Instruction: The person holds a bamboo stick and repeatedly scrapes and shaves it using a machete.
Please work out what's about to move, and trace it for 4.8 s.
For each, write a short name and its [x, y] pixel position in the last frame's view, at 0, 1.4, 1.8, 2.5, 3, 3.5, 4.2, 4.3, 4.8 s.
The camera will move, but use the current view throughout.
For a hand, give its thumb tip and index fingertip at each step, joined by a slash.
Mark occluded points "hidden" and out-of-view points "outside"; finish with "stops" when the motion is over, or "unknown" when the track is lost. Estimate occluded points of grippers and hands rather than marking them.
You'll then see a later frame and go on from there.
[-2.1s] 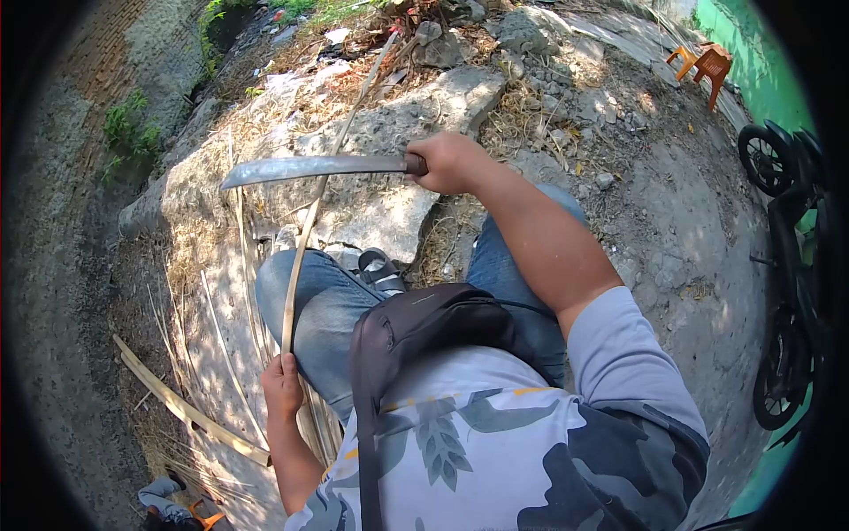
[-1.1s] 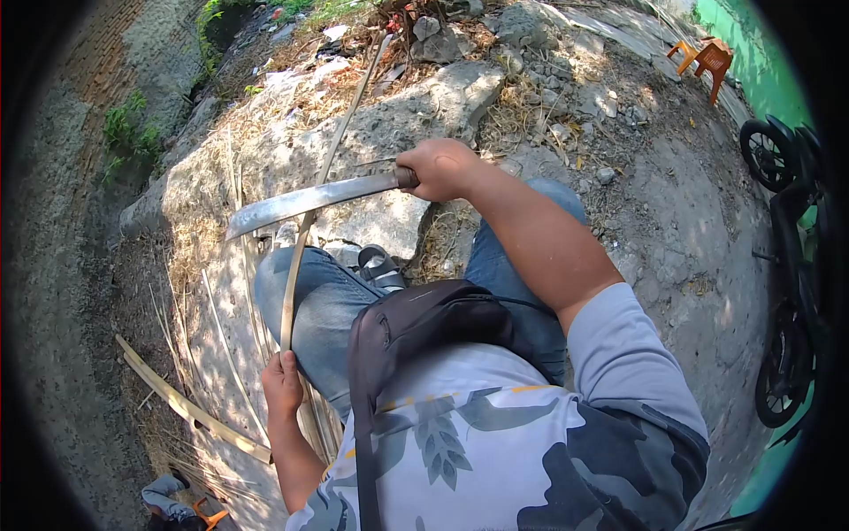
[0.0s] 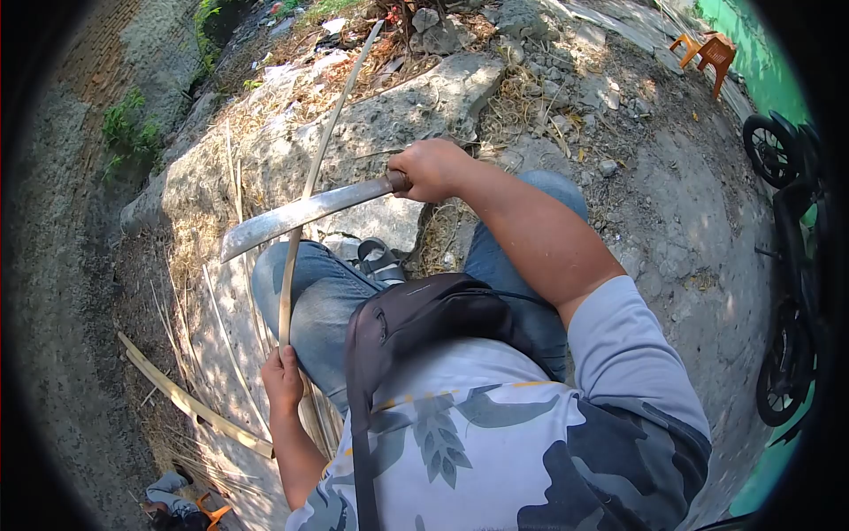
machete with dark handle: [326, 203] [323, 203] [324, 204] [321, 213] [327, 230] [328, 171] [339, 116] [326, 160] [352, 105]
long thin bamboo stick: [306, 194] [304, 192] [304, 191] [301, 199] [310, 205] [318, 221] [313, 205] stops
left hand: [286, 344]/[293, 363] [287, 344]/[293, 360] [287, 344]/[292, 361] [287, 345]/[290, 361] [283, 349]/[287, 366] [281, 370]/[290, 387] [282, 366]/[295, 384] [283, 366]/[296, 384] [289, 365]/[287, 374]
right hand: [401, 197]/[404, 180] [396, 204]/[403, 185] [400, 205]/[402, 187] [402, 196]/[400, 185] [405, 203]/[400, 194] [398, 188]/[408, 175] [408, 156]/[416, 145] [406, 174]/[409, 162] [434, 138]/[432, 129]

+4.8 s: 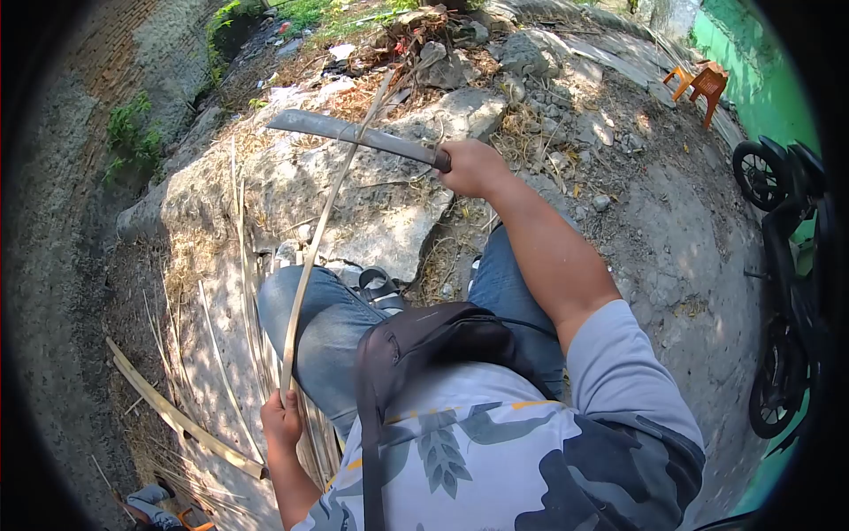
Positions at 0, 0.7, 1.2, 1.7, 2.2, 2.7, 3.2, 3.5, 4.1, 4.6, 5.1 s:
machete with dark handle: [369, 137] [336, 246] [337, 217] [354, 148] [357, 157] [342, 233] [340, 172] [347, 202] [351, 226] [381, 116] [353, 236]
long thin bamboo stick: [318, 232] [318, 217] [330, 214] [320, 218] [326, 225] [340, 234] [334, 233] [337, 234] [339, 232] [323, 224] [329, 224]
left hand: [292, 386]/[289, 395] [286, 356]/[287, 374] [286, 349]/[286, 368] [282, 356]/[285, 377] [284, 365]/[286, 383] [291, 358]/[290, 379] [289, 360]/[290, 377] [286, 365]/[286, 383] [286, 359]/[286, 377] [276, 366]/[277, 384] [278, 361]/[279, 378]
right hand: [445, 174]/[443, 164] [423, 211]/[424, 199] [431, 194]/[432, 185] [424, 193]/[427, 182] [436, 185]/[438, 172] [430, 206]/[424, 198] [429, 199]/[426, 186] [436, 184]/[434, 173] [429, 198]/[426, 191] [434, 178]/[444, 170] [427, 200]/[425, 191]

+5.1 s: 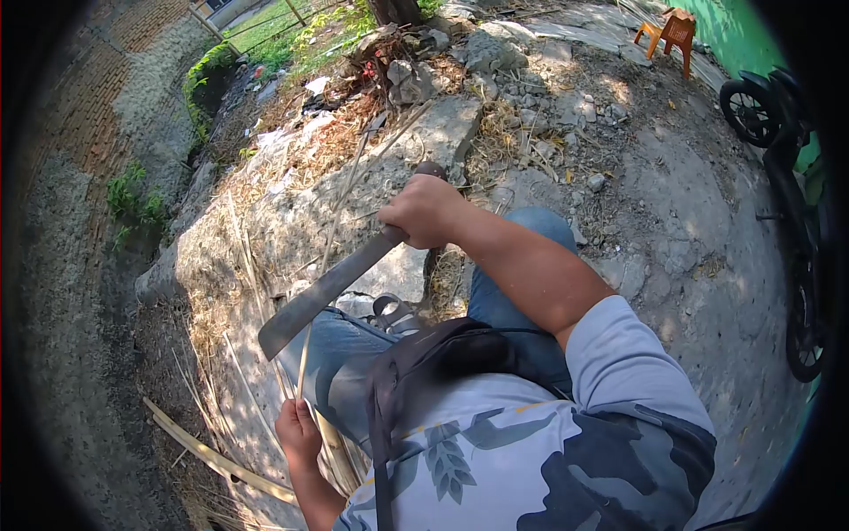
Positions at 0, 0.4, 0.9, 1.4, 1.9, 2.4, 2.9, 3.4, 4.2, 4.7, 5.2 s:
machete with dark handle: [344, 275] [342, 159] [346, 277] [350, 152] [344, 252] [352, 151] [345, 158] [346, 153] [339, 191] [341, 176] [339, 158]
long thin bamboo stick: [324, 265] [306, 268] [324, 266] [325, 268] [329, 270] [328, 267] [327, 268] [327, 269] [316, 267] [324, 288] [326, 277]
left hand: [298, 399]/[303, 415] [291, 408]/[297, 425] [301, 397]/[306, 413] [303, 407]/[307, 423] [307, 398]/[312, 414] [304, 406]/[309, 421] [307, 409]/[312, 424] [309, 405]/[315, 422] [309, 402]/[315, 417] [307, 421]/[313, 435] [305, 412]/[311, 429]
right hand: [407, 227]/[403, 219] [411, 202]/[420, 190] [412, 230]/[405, 224] [415, 197]/[422, 188] [419, 225]/[411, 216] [416, 184]/[424, 173] [411, 194]/[418, 182] [416, 190]/[419, 178] [419, 195]/[416, 183] [422, 192]/[421, 182] [410, 203]/[415, 191]

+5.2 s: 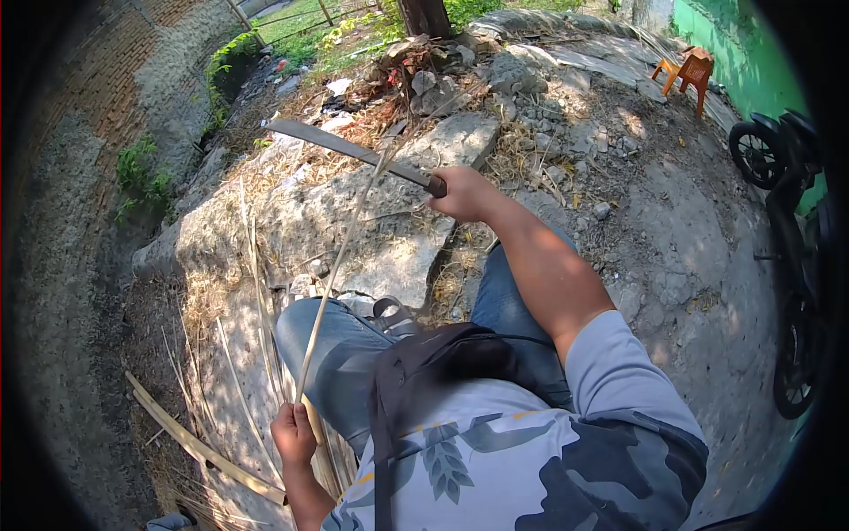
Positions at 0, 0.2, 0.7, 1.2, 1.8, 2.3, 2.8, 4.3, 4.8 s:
machete with dark handle: [366, 155] [356, 215] [367, 164] [351, 217] [368, 161] [365, 154] [355, 197] [364, 170] [364, 171]

